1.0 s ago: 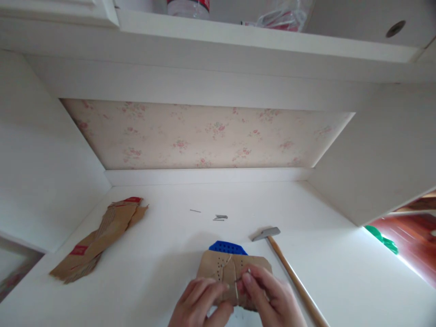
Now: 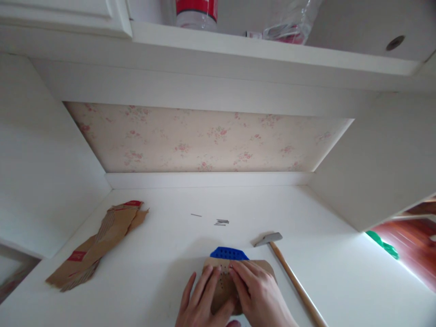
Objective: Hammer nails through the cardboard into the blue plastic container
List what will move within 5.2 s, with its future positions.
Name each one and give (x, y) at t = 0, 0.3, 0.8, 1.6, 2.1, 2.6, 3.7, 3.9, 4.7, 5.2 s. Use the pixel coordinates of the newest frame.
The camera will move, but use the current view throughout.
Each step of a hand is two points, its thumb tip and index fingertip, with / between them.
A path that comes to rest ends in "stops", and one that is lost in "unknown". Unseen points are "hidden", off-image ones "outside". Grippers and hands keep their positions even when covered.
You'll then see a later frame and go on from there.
perforated brown cardboard piece: (233, 283) (234, 285) (233, 288) (247, 292) (236, 259) (239, 257) (244, 277) (239, 281) (230, 279) (237, 285)
small metal nail: hidden hidden hidden (269, 275) (263, 257) (259, 243) hidden hidden hidden hidden
left hand: (229, 312)/(231, 294) (221, 290)/(230, 277) (217, 307)/(219, 260) (222, 322)/(219, 259) (223, 274)/(218, 249) (227, 273)/(217, 241) (226, 303)/(225, 262) (227, 310)/(228, 267) (226, 309)/(228, 267) (236, 257)/(242, 259)
right hand: (234, 271)/(229, 281) (235, 271)/(231, 283) (238, 276)/(234, 283) (273, 262)/(269, 278) (253, 234)/(257, 244) (256, 235)/(259, 245) (262, 248)/(259, 254) (248, 259)/(243, 267) (238, 261)/(233, 273) (238, 263)/(232, 269)

